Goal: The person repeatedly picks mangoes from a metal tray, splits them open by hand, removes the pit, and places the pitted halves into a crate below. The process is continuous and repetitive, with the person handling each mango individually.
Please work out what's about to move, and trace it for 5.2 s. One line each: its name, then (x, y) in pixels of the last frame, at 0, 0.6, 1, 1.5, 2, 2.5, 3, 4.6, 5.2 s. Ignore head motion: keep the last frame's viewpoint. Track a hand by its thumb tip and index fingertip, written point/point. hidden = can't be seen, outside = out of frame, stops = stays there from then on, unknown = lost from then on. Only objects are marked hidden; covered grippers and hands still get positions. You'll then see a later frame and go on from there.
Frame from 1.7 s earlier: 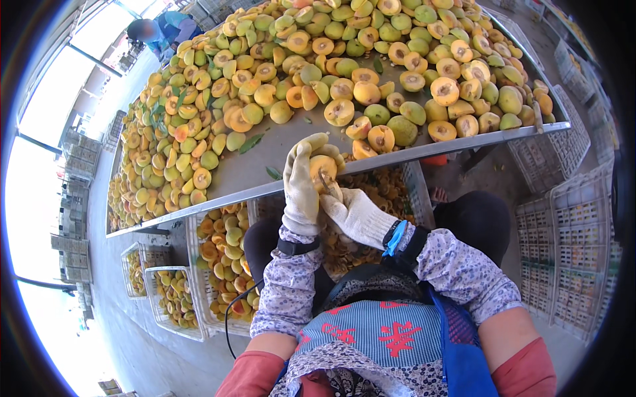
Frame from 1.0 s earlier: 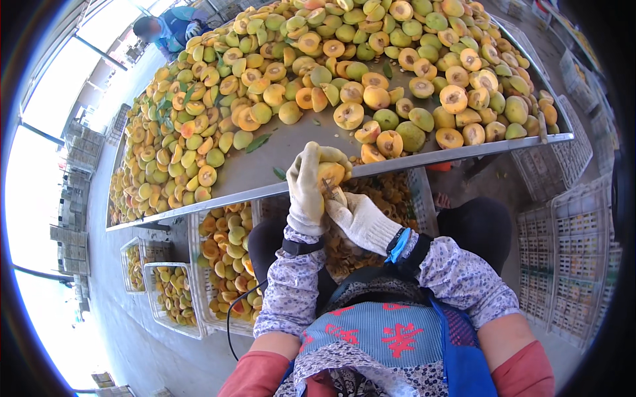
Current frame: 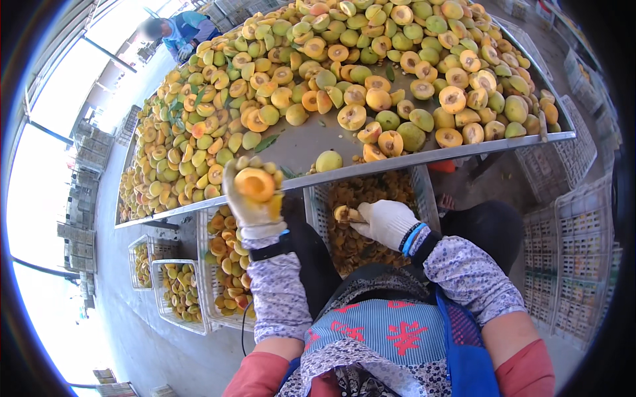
pitting knife with wooden handle: (352, 215) (351, 193) (351, 180) (345, 176) (342, 184) (340, 189) (343, 200) (353, 211) (364, 209)
yellow-green fruit half: (329, 162) (328, 160) (305, 142) (331, 161) (330, 167) (334, 172) (346, 178) (324, 188) hidden
left hand: (229, 164)/(241, 164) (336, 151)/(324, 138) (307, 127)/(308, 128) (310, 138)/(336, 140) (304, 133)/(337, 141) (317, 135)/(347, 165) (341, 145)/(353, 179) (304, 151)/(327, 168) (269, 145)/(269, 150)
right hand: (351, 223)/(365, 218) (352, 206)/(364, 200) (347, 192)/(355, 186) (338, 185)/(340, 184) (335, 191)/(337, 196) (338, 190)/(343, 224) (342, 199)/(355, 229) (358, 224)/(369, 217) (365, 220)/(377, 211)

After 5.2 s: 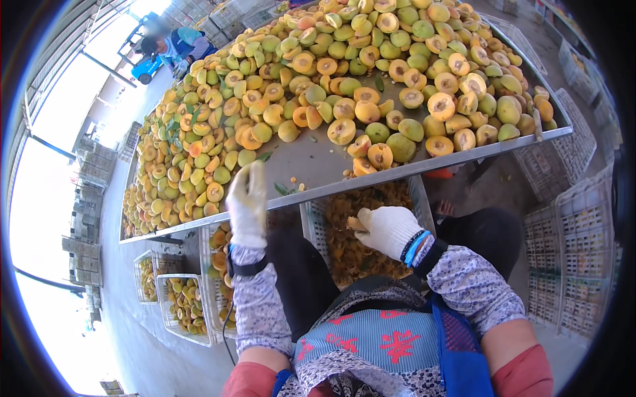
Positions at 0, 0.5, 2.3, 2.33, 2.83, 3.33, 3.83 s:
pitting knife with wooden handle: (356, 223) (359, 185) (333, 207) (333, 207) (329, 209) (320, 213) (347, 231)
yellow fruit half: (342, 131) (339, 134) (322, 186) (321, 186) (322, 198) (317, 198) hidden
left hand: (259, 165)/(261, 169) (339, 131)/(334, 126) (300, 153)/(329, 171) (299, 153)/(329, 171) (312, 160)/(334, 187) (287, 163)/(311, 179) (211, 211)/(207, 216)
right hand: (358, 234)/(370, 224) (353, 200)/(365, 192) (322, 213)/(327, 232) (321, 213)/(327, 232) (328, 214)/(343, 244) (321, 225)/(335, 254) (346, 242)/(359, 240)

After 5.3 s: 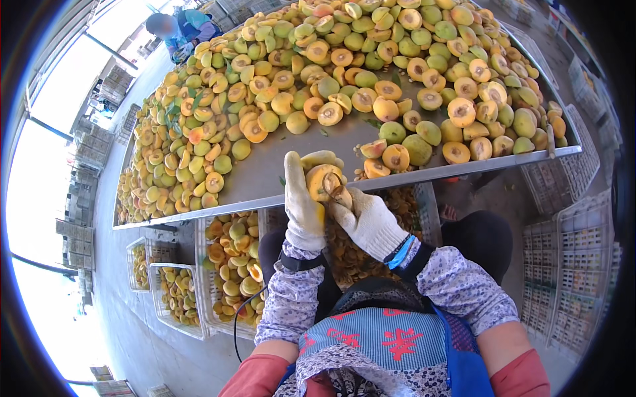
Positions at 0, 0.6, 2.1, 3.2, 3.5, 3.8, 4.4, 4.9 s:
pitting knife with wooden handle: (342, 196) (340, 199) (350, 202) (348, 202) (346, 208) (349, 213) (347, 217) (348, 242)
yellow-green fruit half: (324, 182) (327, 184) (338, 188) (338, 187) (334, 189) (342, 193) (347, 198) (280, 190)
left hand: (289, 157)/(327, 157) (295, 155)/(336, 163) (316, 152)/(347, 172) (316, 151)/(342, 156) (316, 160)/(340, 164) (330, 148)/(352, 175) (351, 158)/(358, 194) (250, 159)/(265, 173)
right hand: (333, 206)/(341, 202) (332, 207)/(330, 209) (345, 214)/(358, 211) (339, 211)/(340, 214) (335, 214)/(339, 236) (337, 218)/(343, 242) (341, 216)/(354, 249) (350, 244)/(362, 243)

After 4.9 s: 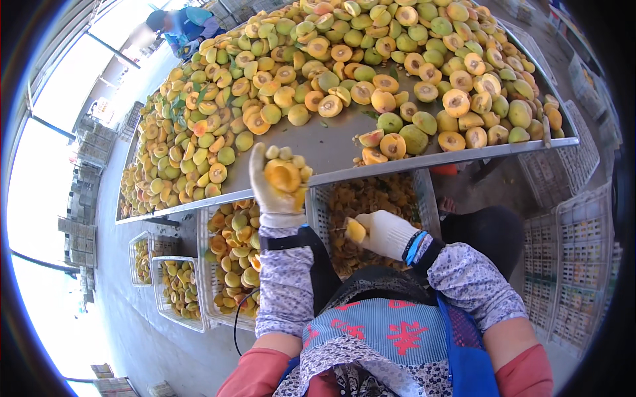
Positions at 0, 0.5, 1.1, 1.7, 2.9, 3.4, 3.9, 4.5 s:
pitting knife with wooden handle: (348, 229) (350, 219) (333, 182) (341, 182) (341, 194) (348, 220) (353, 207) (341, 185)
yellow-green fruit half: (244, 141) (244, 141) (286, 151) (327, 167) (341, 180) (274, 182) hidden hidden
orange-yellow fruit half: (257, 123) (257, 123) (257, 123) (257, 123) (257, 123) (257, 123) (257, 123) (290, 141)
left hand: (254, 145)/(268, 158) (241, 142)/(229, 138) (267, 134)/(286, 131) (300, 149)/(326, 145) (330, 144)/(349, 157) (252, 152)/(265, 147) (258, 117)/(246, 108) (295, 130)/(292, 129)
right hand: (350, 230)/(361, 230) (349, 227)/(361, 220) (329, 194)/(334, 187) (333, 189)/(333, 191) (340, 197)/(348, 231) (349, 232)/(362, 229) (351, 214)/(366, 212) (338, 197)/(347, 190)

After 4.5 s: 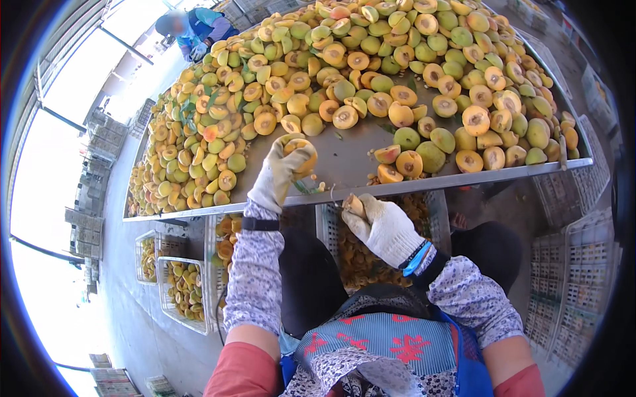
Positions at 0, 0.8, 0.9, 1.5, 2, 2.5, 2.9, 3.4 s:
pitting knife with wooden handle: (352, 204) (355, 202) (354, 202) (357, 201) (367, 201) (368, 203) (366, 211) (360, 215)
orange-yellow fruit half: (300, 156) (347, 185) (346, 184) (350, 184) (362, 183) (364, 185) (361, 193) (357, 194)
left hand: (306, 145)/(302, 142) (332, 166)/(336, 163) (329, 168)/(335, 164) (337, 167)/(344, 163) (345, 162)/(357, 161) (352, 169)/(358, 154) (342, 155)/(367, 167) (346, 162)/(363, 175)
right hand: (348, 218)/(358, 210) (344, 212)/(343, 215) (343, 211)/(339, 216) (351, 215)/(365, 208) (362, 212)/(375, 206) (363, 214)/(373, 214) (356, 220)/(356, 223) (350, 217)/(354, 242)

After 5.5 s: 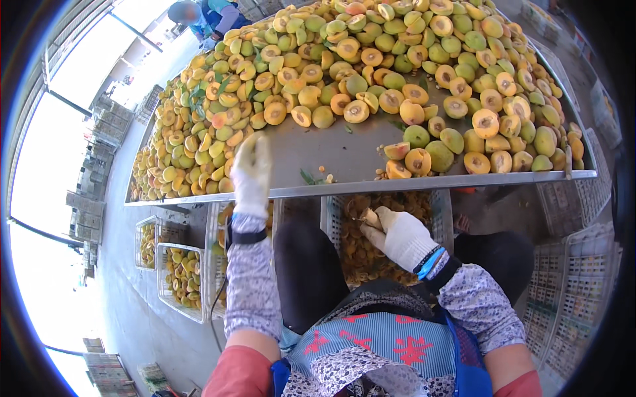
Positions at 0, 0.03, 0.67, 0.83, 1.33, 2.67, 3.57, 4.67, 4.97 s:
pitting knife with wooden handle: (369, 217) (370, 215) (370, 180) (368, 182) (367, 193) (368, 200) (376, 201) (368, 209) (365, 225)
yellow fruit half: (322, 117) (322, 117) (346, 149) (352, 164) (361, 174) (363, 184) (368, 188) (364, 194) (353, 205)
left hand: (256, 149)/(251, 146) (278, 133)/(271, 128) (325, 126)/(346, 124) (328, 136)/(352, 137) (352, 153)/(364, 158) (349, 153)/(363, 163) (363, 160)/(377, 177) (352, 153)/(365, 176) (333, 161)/(349, 183)
right hand: (369, 226)/(382, 224) (367, 226)/(382, 224) (362, 193)/(366, 188) (361, 193)/(364, 191) (356, 202)/(354, 208) (362, 209)/(367, 212) (369, 211)/(383, 208) (365, 219)/(372, 249) (356, 237)/(359, 236)

